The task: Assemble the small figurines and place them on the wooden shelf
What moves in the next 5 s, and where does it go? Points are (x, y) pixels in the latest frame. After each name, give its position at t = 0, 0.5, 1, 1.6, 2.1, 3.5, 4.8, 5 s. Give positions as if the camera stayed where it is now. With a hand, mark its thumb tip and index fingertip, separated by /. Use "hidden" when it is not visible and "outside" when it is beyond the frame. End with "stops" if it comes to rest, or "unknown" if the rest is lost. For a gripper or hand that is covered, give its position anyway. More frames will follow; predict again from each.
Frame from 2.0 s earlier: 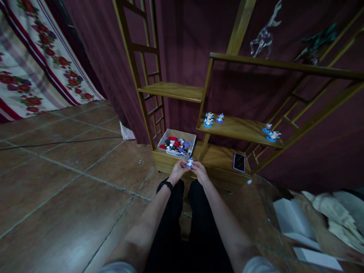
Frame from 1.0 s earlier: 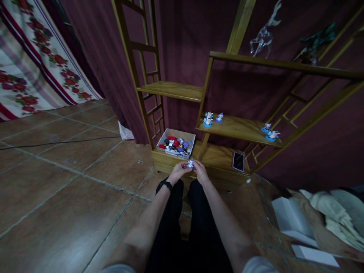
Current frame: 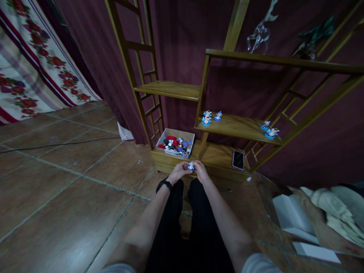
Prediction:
small white and purple duck figurine: (191, 166) (190, 164) (189, 162) (189, 166) (187, 177) (196, 184) (190, 169) (189, 167)
left hand: (193, 173)/(191, 166) (192, 170)/(189, 165) (191, 168)/(188, 164) (192, 171)/(188, 168) (189, 184)/(187, 176) (194, 192)/(195, 181) (191, 174)/(190, 169) (190, 171)/(189, 167)
right hand: (193, 162)/(193, 163) (193, 161)/(191, 161) (192, 162)/(191, 162) (191, 166)/(190, 165) (189, 176)/(187, 175) (196, 187)/(196, 184) (194, 171)/(191, 169) (191, 169)/(188, 167)

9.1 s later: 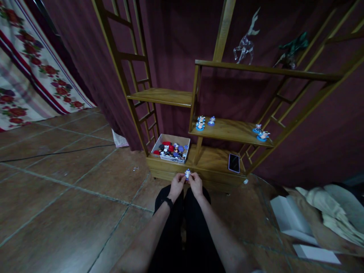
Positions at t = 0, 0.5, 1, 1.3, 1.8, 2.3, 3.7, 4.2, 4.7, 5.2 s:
left hand: (187, 177)/(186, 177) (185, 177)/(186, 179) (186, 177)/(187, 179) (185, 177)/(186, 179) (186, 177)/(186, 179) (186, 180)/(187, 178) (189, 180)/(186, 174) (189, 180)/(185, 175) (187, 182)/(186, 176) (185, 185)/(187, 176)

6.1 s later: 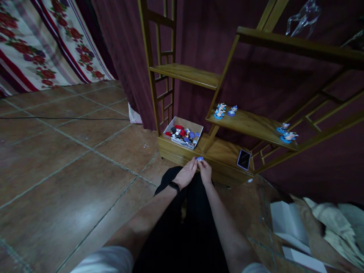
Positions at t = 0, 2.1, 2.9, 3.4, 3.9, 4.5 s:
small white and purple duck figurine: (200, 159) (196, 158) (199, 161) (218, 153) (276, 115) (272, 120)
left hand: (193, 172)/(199, 162) (196, 164)/(195, 159) (198, 166)/(197, 161) (198, 165)/(196, 159) (195, 162)/(195, 158) (197, 161)/(196, 159)
right hand: (199, 162)/(197, 160) (199, 162)/(197, 162) (199, 162)/(200, 158) (219, 152)/(220, 147) (276, 116)/(278, 112) (272, 122)/(271, 119)

